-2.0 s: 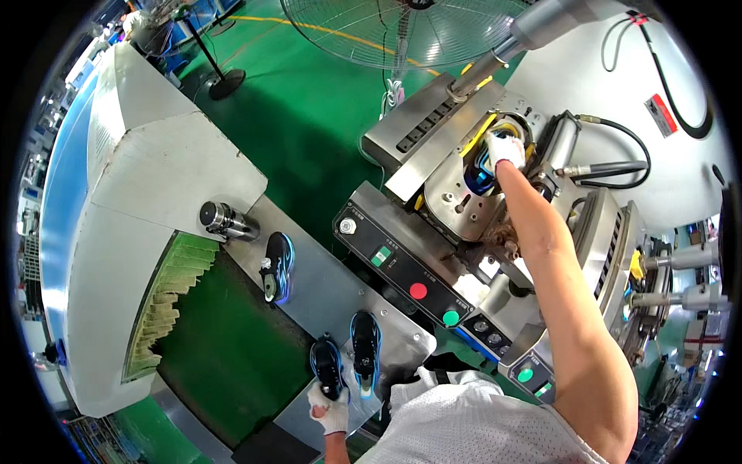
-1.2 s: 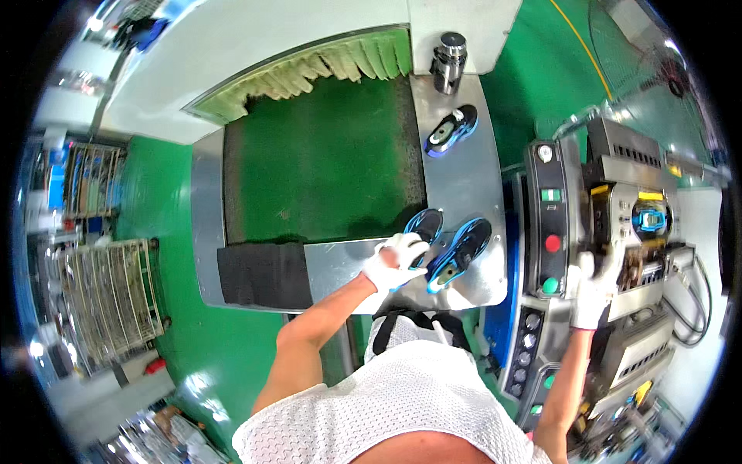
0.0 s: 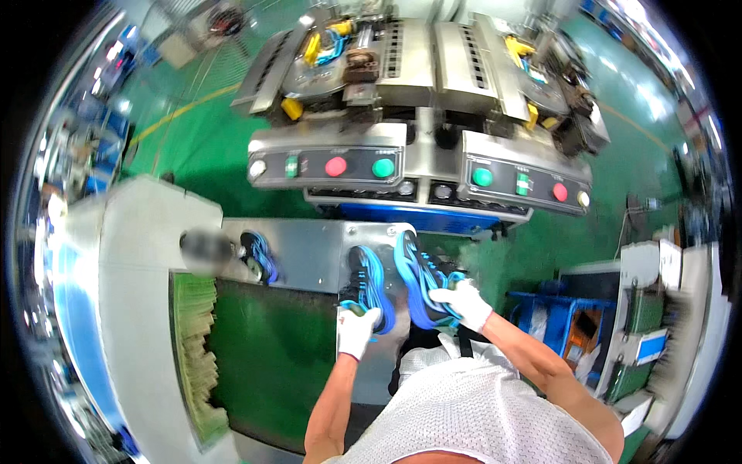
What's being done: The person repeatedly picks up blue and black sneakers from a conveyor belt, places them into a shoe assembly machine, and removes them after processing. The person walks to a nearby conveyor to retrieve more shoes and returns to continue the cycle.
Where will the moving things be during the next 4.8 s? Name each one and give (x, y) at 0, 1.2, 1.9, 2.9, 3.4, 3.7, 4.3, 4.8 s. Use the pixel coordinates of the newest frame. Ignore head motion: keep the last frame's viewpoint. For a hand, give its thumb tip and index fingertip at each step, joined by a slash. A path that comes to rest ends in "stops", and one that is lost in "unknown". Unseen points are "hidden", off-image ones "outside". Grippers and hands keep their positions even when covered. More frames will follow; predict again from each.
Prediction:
black and blue sneaker: (368, 288) (676, 299) stops
black and blue sneaker: (427, 282) (654, 359) hidden hidden hidden hidden hidden hidden
black and blue sneaker: hidden hidden hidden hidden hidden hidden (266, 329) (282, 317)
left hand: (381, 312)/(364, 312) (653, 308)/(659, 285) (277, 380)/(270, 374) (203, 372)/(196, 377) (196, 338)/(188, 342) (197, 339)/(187, 343) (300, 351)/(278, 352) (292, 364)/(291, 359)
right hand: (432, 295)/(433, 288) (665, 353)/(668, 367) (466, 290)/(466, 272) (278, 360)/(262, 352) (280, 364)/(266, 356) (280, 364)/(268, 358) (274, 349)/(270, 321) (300, 324)/(315, 323)

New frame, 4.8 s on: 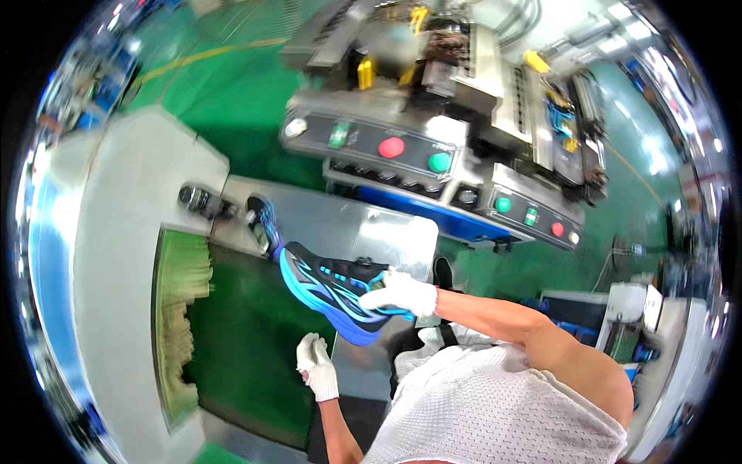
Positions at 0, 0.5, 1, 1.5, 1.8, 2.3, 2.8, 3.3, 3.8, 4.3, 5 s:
black and blue sneaker: hidden (404, 34) (404, 34) (404, 34) (404, 34) (404, 34) (404, 34) (404, 34) (404, 34) (398, 56) (372, 239)
black and blue sneaker: (340, 292) (583, 215) (582, 264) (594, 158) (541, 123) (547, 125) (578, 113) stops
black and blue sneaker: (561, 121) (561, 121) (543, 120) (560, 159) (416, 275) (357, 328) (363, 300) (355, 323) (355, 331) stops
left hand: (317, 342)/(314, 336) (554, 154)/(555, 139) (552, 99)/(548, 95) (554, 149)/(571, 140) (418, 267)/(424, 252) (362, 340)/(355, 328) (376, 307)/(371, 294) (360, 329)/(363, 329) (370, 215)/(349, 197) (406, 54)/(387, 39) (377, 246)/(348, 245)
right hand: (364, 303)/(379, 304) (589, 238)/(586, 225) (573, 300)/(577, 294) (606, 164)/(602, 164) (538, 117)/(545, 121) (545, 102)/(560, 101) (494, 217)/(503, 177) (435, 282)/(437, 250) (497, 274)/(506, 261) (511, 289)/(512, 286) (499, 253)/(499, 248)

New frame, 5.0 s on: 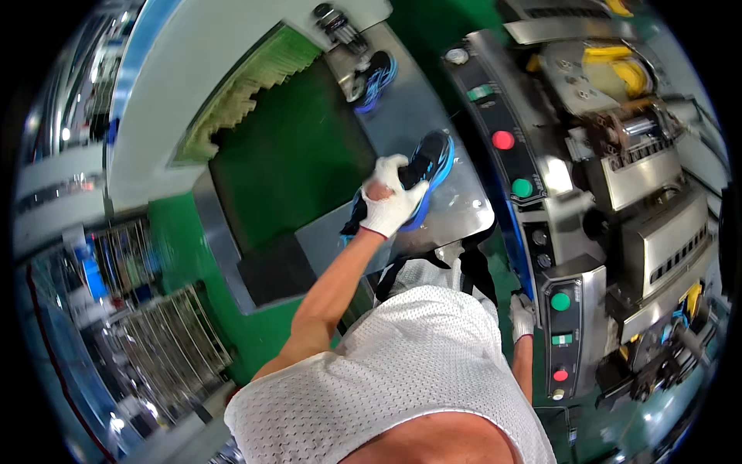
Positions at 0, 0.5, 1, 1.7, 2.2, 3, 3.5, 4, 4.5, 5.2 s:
black and blue sneaker: (422, 176) (401, 207) (400, 206) (371, 215) stops
black and blue sneaker: (358, 216) (374, 216) (369, 206) (343, 208) (336, 210) (351, 216) stops
left hand: (423, 184)/(404, 161) (363, 239)/(346, 220) (362, 231)/(343, 212) (350, 226)/(328, 212) (345, 233)/(324, 219) (346, 264)/(340, 251) (423, 341)/(427, 342) (434, 341)/(439, 341) (445, 346)/(451, 344) (377, 432)/(372, 438)
right hand: (512, 298)/(518, 295) (390, 224)/(423, 203) (399, 218)/(420, 195) (435, 250)/(451, 234) (483, 307)/(498, 307) (409, 210)/(413, 190) (350, 221)/(336, 194) (326, 212)/(313, 188) (350, 287)/(338, 279) (406, 267)/(403, 256)

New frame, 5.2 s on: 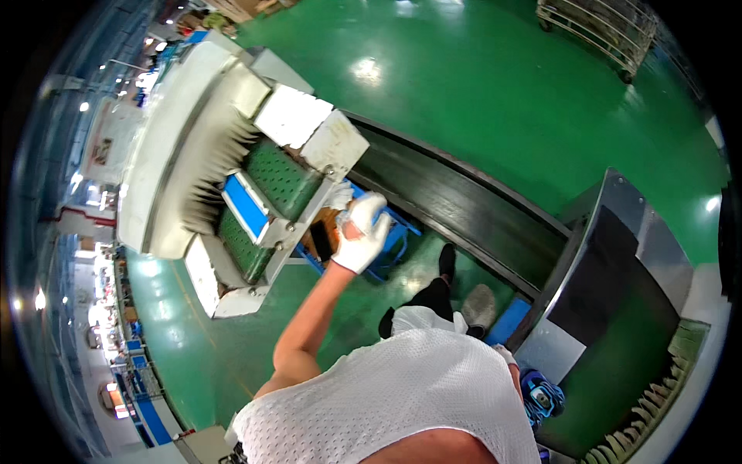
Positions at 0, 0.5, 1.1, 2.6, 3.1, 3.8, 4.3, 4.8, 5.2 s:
left hand: (386, 219)/(383, 205) (340, 122)/(340, 106) (325, 116)/(312, 102) (369, 33)/(362, 41) (341, 12)/(339, 19) (301, 14)/(300, 19) (295, 12)/(296, 17) (275, 12)/(275, 16) (264, 10)/(263, 14)
right hand: (481, 356)/(488, 354) (501, 255)/(508, 250) (511, 133)/(513, 129) (481, 47)/(485, 50) outside/(392, 0) outside outside outside outside

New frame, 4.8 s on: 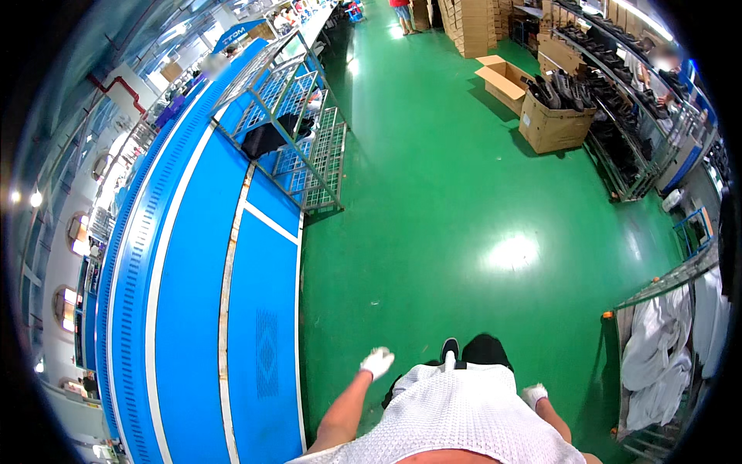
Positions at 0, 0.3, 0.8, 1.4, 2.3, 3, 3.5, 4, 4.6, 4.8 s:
left hand: (397, 355)/(392, 351) (407, 251)/(401, 250) (395, 212)/(394, 219) (375, 116)/(371, 122) (366, 75)/(364, 82) (353, 57)/(352, 62) (342, 59)/(341, 64) (309, 53)/(305, 56) (277, 44)/(274, 43) (274, 47)/(274, 48)
right hand: (524, 404)/(528, 400) (513, 335)/(514, 337) (478, 146)/(481, 150) (471, 153)/(470, 155) (431, 71)/(434, 72) (403, 56)/(403, 56) (371, 45)/(371, 45) (355, 44)/(355, 44) (330, 46)/(330, 46) (321, 49)/(322, 50)

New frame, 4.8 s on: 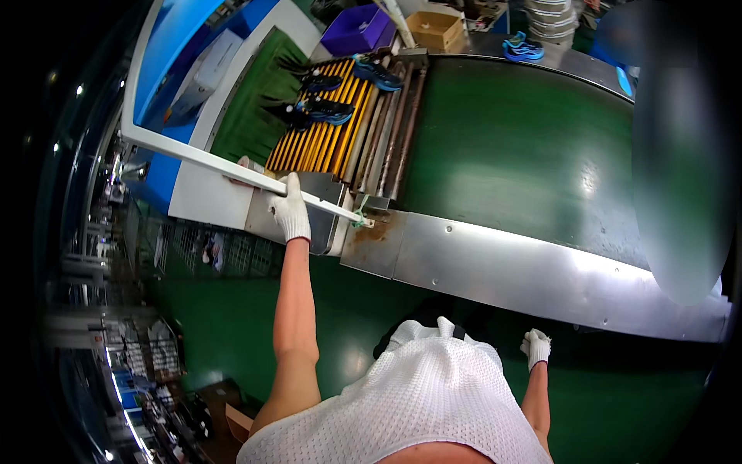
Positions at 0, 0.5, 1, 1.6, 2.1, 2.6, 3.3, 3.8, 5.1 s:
left hand: (293, 175)/(271, 180) (302, 180)/(287, 183) (295, 191)/(281, 188) (273, 200)/(266, 200) (276, 192)/(261, 196) (279, 192)/(262, 196) (278, 193)/(283, 194) (275, 192)/(266, 193) (279, 193)/(265, 200)
right hand: (532, 330)/(530, 329) (527, 292)/(528, 296) (519, 291)/(522, 289) (513, 297)/(510, 301) (511, 275)/(515, 277) (506, 186)/(507, 191) (379, 110)/(394, 105) (439, 143)/(440, 148) (616, 182)/(615, 188)

